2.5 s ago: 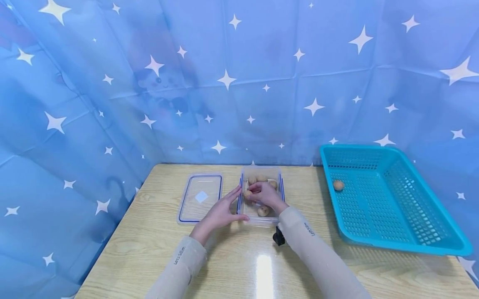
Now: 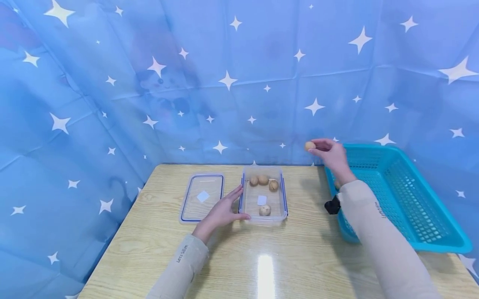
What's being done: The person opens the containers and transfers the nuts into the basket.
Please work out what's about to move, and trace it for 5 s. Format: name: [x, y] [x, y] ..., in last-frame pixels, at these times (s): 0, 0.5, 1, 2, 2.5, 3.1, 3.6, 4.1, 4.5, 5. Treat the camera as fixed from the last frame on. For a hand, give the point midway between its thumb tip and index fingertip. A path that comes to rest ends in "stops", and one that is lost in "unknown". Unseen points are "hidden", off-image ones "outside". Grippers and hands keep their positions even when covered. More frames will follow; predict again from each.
brown walnut: [310, 146] [338, 153] [346, 172] [346, 185] stops
right hand: [316, 145] [347, 150] [353, 170] [352, 182] [354, 178] [354, 164] [342, 153] [323, 147] [308, 150] [294, 160]

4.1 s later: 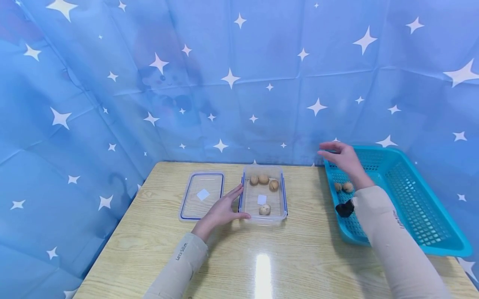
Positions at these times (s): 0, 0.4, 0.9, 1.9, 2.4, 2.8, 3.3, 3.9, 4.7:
pale walnut: [264, 209] [264, 209] [264, 209] [264, 209] [264, 209] [254, 211] [249, 212] [248, 209] [256, 187]
right hand: [325, 148] [310, 151] [295, 160] [274, 185] [263, 198] [258, 211] [254, 211] [254, 209] [262, 186]

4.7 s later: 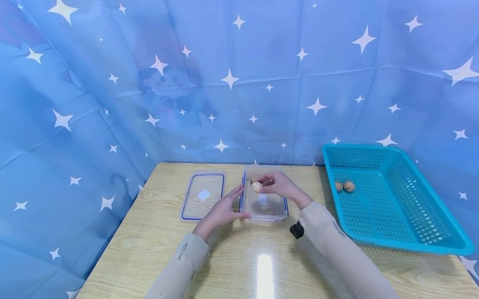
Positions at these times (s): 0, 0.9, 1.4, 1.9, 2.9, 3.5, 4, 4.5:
pale walnut: [257, 187] [309, 146] [338, 147] [346, 167] [343, 182] stops
right hand: [263, 186] [316, 145] [345, 146] [355, 166] [353, 177] [344, 151] [321, 141] [292, 149]

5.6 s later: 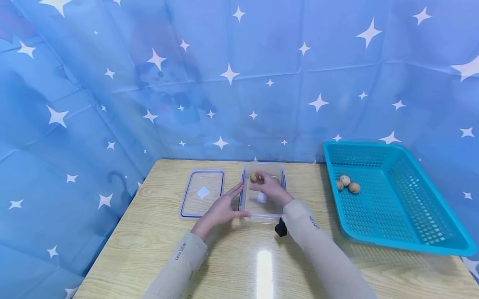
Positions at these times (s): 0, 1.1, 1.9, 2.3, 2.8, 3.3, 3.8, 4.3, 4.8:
brown walnut: [254, 178] [251, 187] [249, 182] [253, 170] [274, 149] [322, 142] [353, 160] [362, 176] [361, 185]
right hand: [259, 179] [256, 186] [256, 182] [260, 170] [282, 148] [328, 141] [360, 159] [369, 175] [370, 183]

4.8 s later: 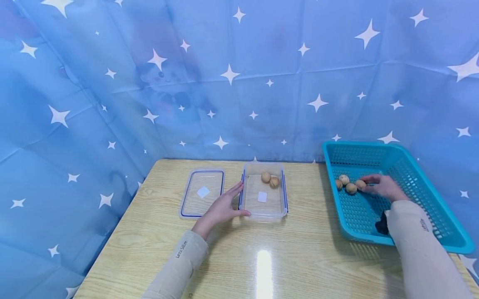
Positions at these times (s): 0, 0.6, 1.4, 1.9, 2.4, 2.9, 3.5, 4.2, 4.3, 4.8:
brown walnut: [266, 177] [266, 177] [266, 177] [266, 177] [266, 177] [266, 177] [251, 177] [252, 179] [252, 180] [251, 186]
right hand: [368, 182] [370, 172] [350, 149] [318, 143] [284, 159] [268, 171] [258, 181] [259, 181] [259, 182] [258, 186]

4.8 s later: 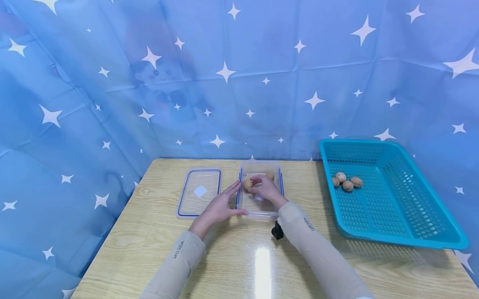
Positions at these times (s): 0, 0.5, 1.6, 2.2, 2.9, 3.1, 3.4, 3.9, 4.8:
brown walnut: [248, 184] [247, 186] [253, 166] [296, 151] [345, 172] [345, 182] [342, 188] [339, 196] [340, 197]
right hand: [255, 184] [254, 186] [262, 165] [305, 149] [355, 170] [355, 180] [351, 186] [347, 194] [348, 180]

